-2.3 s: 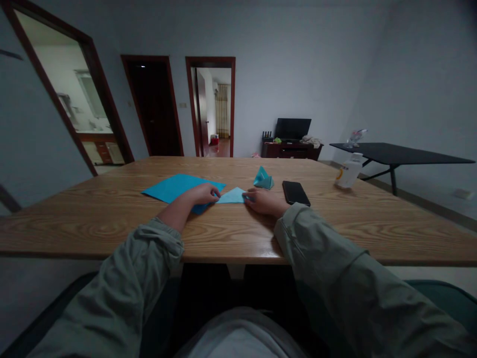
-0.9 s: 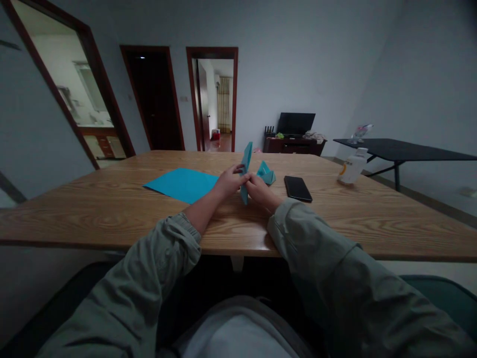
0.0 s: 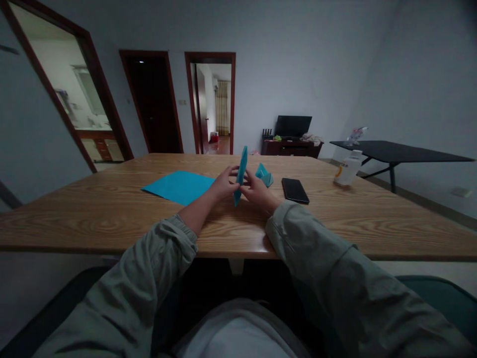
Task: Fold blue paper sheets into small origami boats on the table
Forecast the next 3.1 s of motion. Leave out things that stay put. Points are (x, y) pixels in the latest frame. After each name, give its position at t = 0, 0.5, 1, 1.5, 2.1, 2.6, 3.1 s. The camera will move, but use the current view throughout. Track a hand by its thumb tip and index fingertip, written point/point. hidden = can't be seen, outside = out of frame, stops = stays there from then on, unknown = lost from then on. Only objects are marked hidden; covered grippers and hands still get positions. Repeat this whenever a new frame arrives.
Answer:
left hand: (240, 185)/(242, 168) (238, 182)/(242, 167) (227, 178)/(232, 172) (226, 178)/(233, 173) (230, 178)/(229, 170) (226, 181)/(230, 171) (232, 176)/(229, 179)
right hand: (238, 187)/(235, 167) (243, 179)/(244, 171) (254, 181)/(248, 172) (256, 184)/(246, 172) (251, 179)/(249, 169) (252, 184)/(245, 176) (250, 175)/(249, 178)

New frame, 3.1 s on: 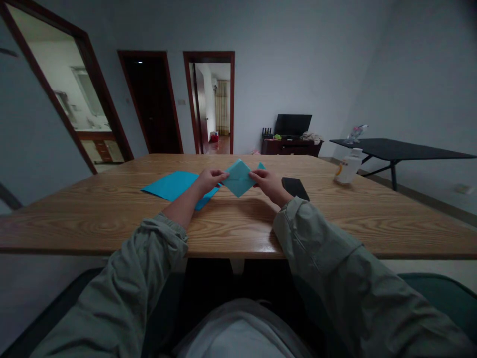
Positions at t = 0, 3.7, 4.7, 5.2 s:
light blue origami boat: (238, 178) (231, 186) (235, 178) (231, 177)
right hand: (249, 173)/(248, 176) (274, 84)/(228, 93) (238, 177)/(238, 173) (237, 178)/(239, 173)

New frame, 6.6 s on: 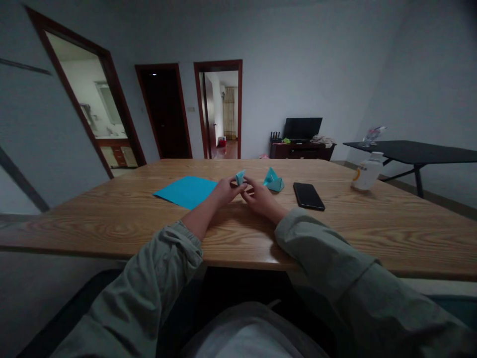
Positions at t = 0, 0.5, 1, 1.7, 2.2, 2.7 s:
light blue origami boat: (240, 179) (243, 184) (243, 189) (246, 194) (244, 188) (241, 192)
right hand: (242, 192)/(239, 177) (243, 193)/(242, 174) (251, 189)/(246, 176) (255, 189)/(245, 182) (251, 195)/(245, 177) (248, 191)/(248, 194)

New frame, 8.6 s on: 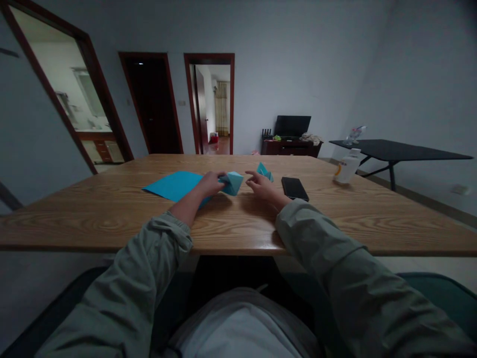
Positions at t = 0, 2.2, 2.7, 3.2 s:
light blue origami boat: (233, 183) (250, 185) (264, 187) (241, 180)
left hand: (226, 185)/(228, 183) (248, 187)/(252, 182) (259, 194)/(259, 191) (240, 182)/(241, 180)

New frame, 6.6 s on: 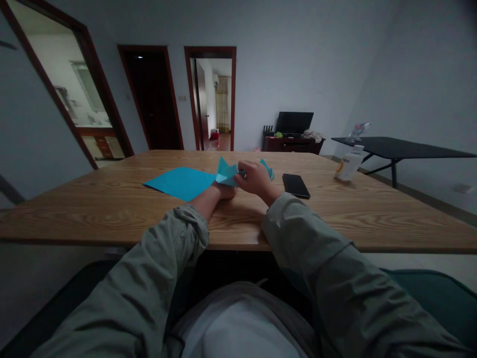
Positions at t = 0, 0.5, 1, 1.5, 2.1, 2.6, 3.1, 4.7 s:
light blue origami boat: (227, 174) (247, 153) (244, 168) stops
blue paper sheet: (180, 183) (180, 184) (186, 183) (213, 195) (221, 192) (225, 190) (234, 198) (228, 199)
right hand: (238, 174)/(239, 174) (252, 160)/(251, 158) (262, 165)/(261, 159) (251, 173)/(249, 173) (242, 178)/(245, 179) (247, 168)/(244, 169) (255, 157)/(248, 161) (253, 172)/(254, 174)

